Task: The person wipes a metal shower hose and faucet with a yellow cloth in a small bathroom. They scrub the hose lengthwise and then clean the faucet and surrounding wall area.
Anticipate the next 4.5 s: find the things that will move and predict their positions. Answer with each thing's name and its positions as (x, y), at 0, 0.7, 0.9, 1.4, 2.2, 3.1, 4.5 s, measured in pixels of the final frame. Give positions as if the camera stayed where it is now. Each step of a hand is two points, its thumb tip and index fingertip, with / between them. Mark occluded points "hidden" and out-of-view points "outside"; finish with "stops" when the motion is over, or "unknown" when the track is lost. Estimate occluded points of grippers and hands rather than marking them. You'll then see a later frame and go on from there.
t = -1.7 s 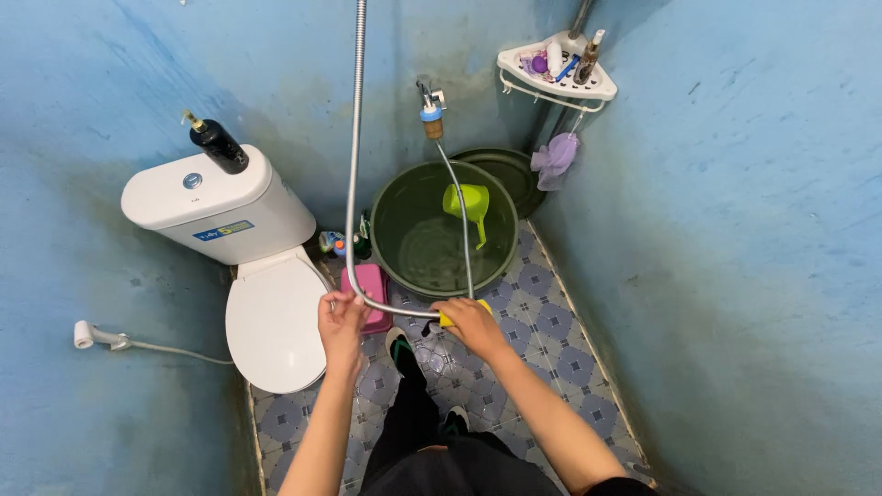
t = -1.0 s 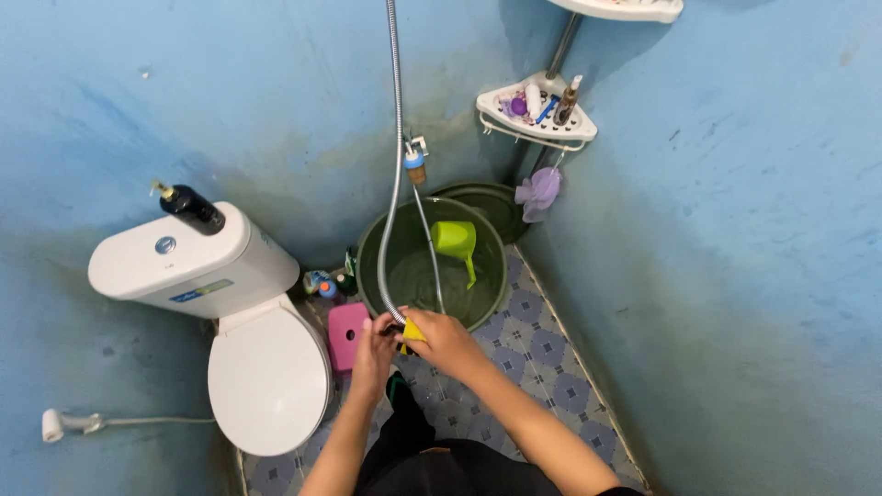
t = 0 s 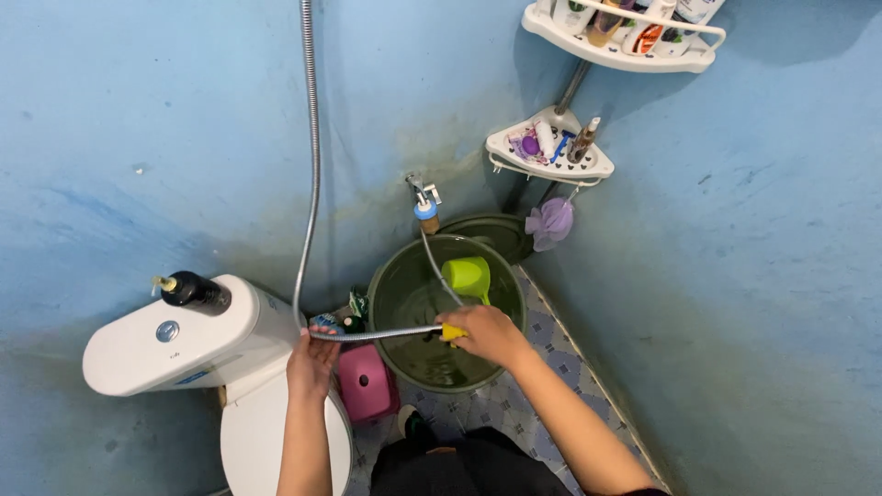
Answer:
yellow cloth with black trim: (451, 333) (429, 293) (439, 284) (460, 258) (477, 251) (488, 241) (469, 244)
flexible metal shower hose: (311, 220) (425, 183) (412, 176) (413, 155) (428, 161) (438, 155) (418, 136)
left hand: (305, 330)/(319, 328) (374, 305)/(377, 292) (388, 291)/(381, 277) (445, 255)/(441, 255) (465, 256)/(458, 260) (463, 259)/(456, 260) (452, 258)/(444, 263)
right hand: (452, 344)/(439, 323) (437, 303)/(417, 282) (449, 291)/(428, 273) (468, 265)/(449, 249) (476, 258)/(466, 244) (483, 256)/(473, 239) (462, 257)/(451, 243)

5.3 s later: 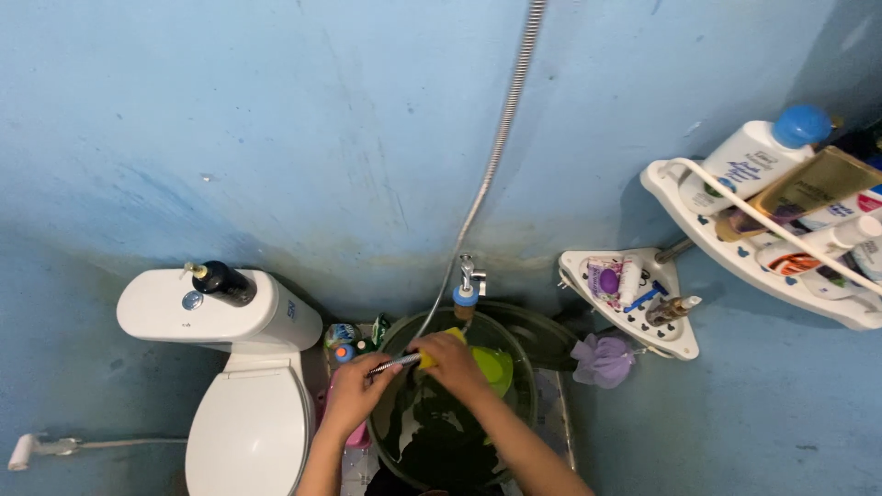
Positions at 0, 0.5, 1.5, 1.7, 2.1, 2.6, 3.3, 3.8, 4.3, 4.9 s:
yellow cloth with black trim: (433, 354) (417, 340) (462, 339) (481, 335) (505, 358) (507, 371) (516, 398) (509, 367) (459, 259) (465, 255)
flexible metal shower hose: (460, 241) (371, 165) (380, 152) (394, 172) (419, 188) (436, 198) (438, 200) (470, 177) stops
left hand: (399, 368)/(392, 362) (360, 341)/(358, 336) (332, 298)/(329, 293) (340, 299)/(336, 291) (351, 312)/(357, 307) (347, 322)/(357, 308) (352, 341)/(353, 331) (393, 341)/(400, 328) (393, 325)/(403, 313) (380, 343)/(387, 329)
right hand: (424, 372)/(414, 347) (404, 361)/(397, 336) (470, 331)/(483, 313) (504, 324)/(502, 320) (541, 357)/(525, 349) (544, 372)/(529, 366) (553, 398)/(535, 391) (543, 374)/(522, 367) (461, 280)/(463, 247) (460, 268)/(465, 249)

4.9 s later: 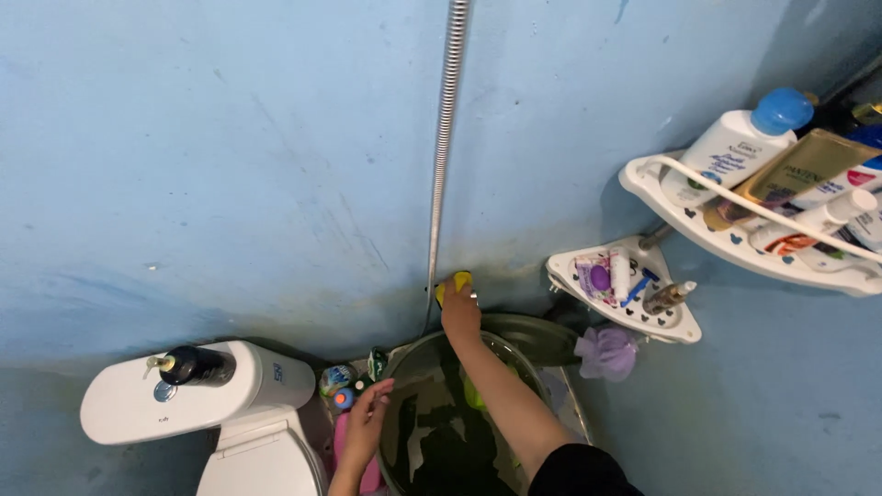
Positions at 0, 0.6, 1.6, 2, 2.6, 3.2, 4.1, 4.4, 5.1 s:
yellow cloth with black trim: (453, 285) (453, 289) (451, 301) (450, 305) (466, 303) (465, 312) (466, 323) (468, 359) (438, 346)
left hand: (385, 399)/(389, 382) (404, 401)/(409, 387) (407, 413)/(412, 397) (406, 409)/(409, 392) (435, 386)/(440, 370) (419, 398)/(423, 380) (425, 395)/(429, 379) (431, 382)/(436, 371) (439, 342)/(430, 331)
right hand: (450, 300)/(452, 279) (448, 304)/(449, 287) (450, 321)/(446, 288) (451, 323)/(450, 288) (467, 297)/(476, 283) (465, 307)/(470, 291) (465, 319)/(473, 300) (484, 337)/(471, 337) (492, 252)/(519, 210)

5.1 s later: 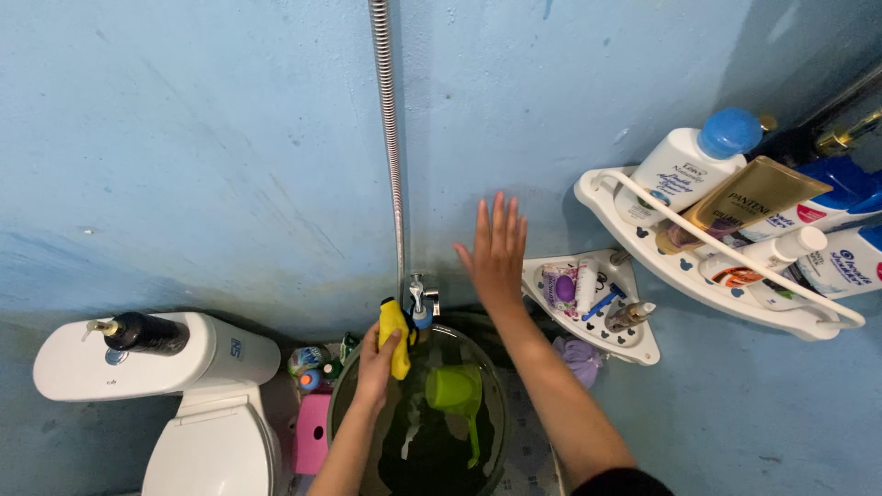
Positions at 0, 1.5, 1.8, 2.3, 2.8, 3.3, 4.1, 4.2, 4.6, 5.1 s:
yellow cloth with black trim: (395, 335) (414, 296) (412, 290) (413, 286) (413, 287) (414, 290) (416, 294) (415, 299) (412, 337) (419, 341)
left hand: (396, 331)/(390, 320) (419, 299)/(401, 300) (420, 292)/(396, 293) (422, 284)/(398, 289) (420, 286)/(397, 289) (420, 287)/(403, 295) (415, 302)/(405, 292) (415, 309)/(405, 300) (406, 319)/(410, 321) (393, 327)/(423, 327)
right hand: (454, 246)/(482, 204) (451, 228)/(476, 193) (452, 229)/(475, 193) (453, 228)/(476, 192) (452, 227)/(476, 194) (452, 226)/(477, 195) (451, 229)/(476, 198) (451, 230)/(475, 199) (438, 285)/(460, 235) (421, 343)/(415, 315)

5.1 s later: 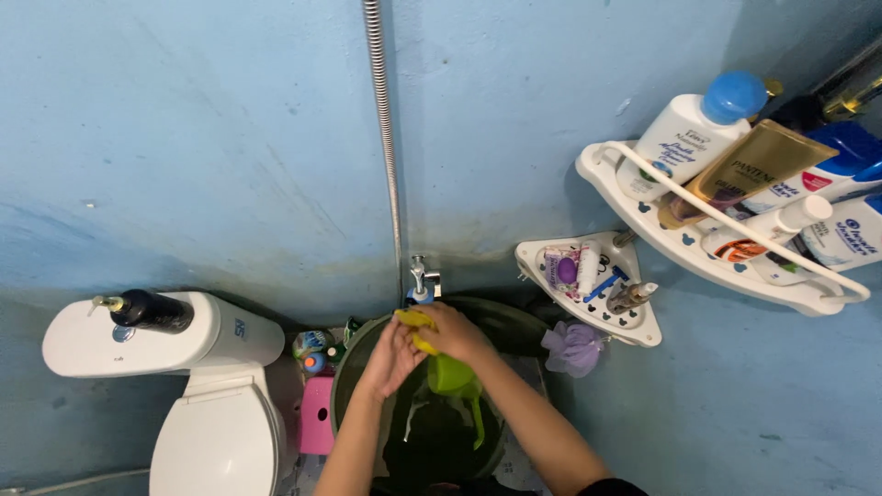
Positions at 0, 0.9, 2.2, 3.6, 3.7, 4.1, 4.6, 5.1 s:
yellow cloth with black trim: (418, 329) (410, 269) (399, 277) (438, 304) (436, 294) (445, 296) (404, 287) (405, 296)
left hand: (392, 315)/(422, 315) (346, 348)/(355, 339) (358, 320)/(366, 316) (355, 329)/(364, 323) (357, 330)/(365, 323) (395, 289)/(399, 288) (400, 276)/(408, 274) (401, 283)/(403, 276)
right hand: (420, 332)/(414, 303) (416, 295)/(416, 290) (407, 301)/(404, 292) (432, 289)/(437, 296) (433, 282)/(439, 292) (439, 284)/(442, 291) (403, 293)/(413, 266) (406, 306)/(410, 281)

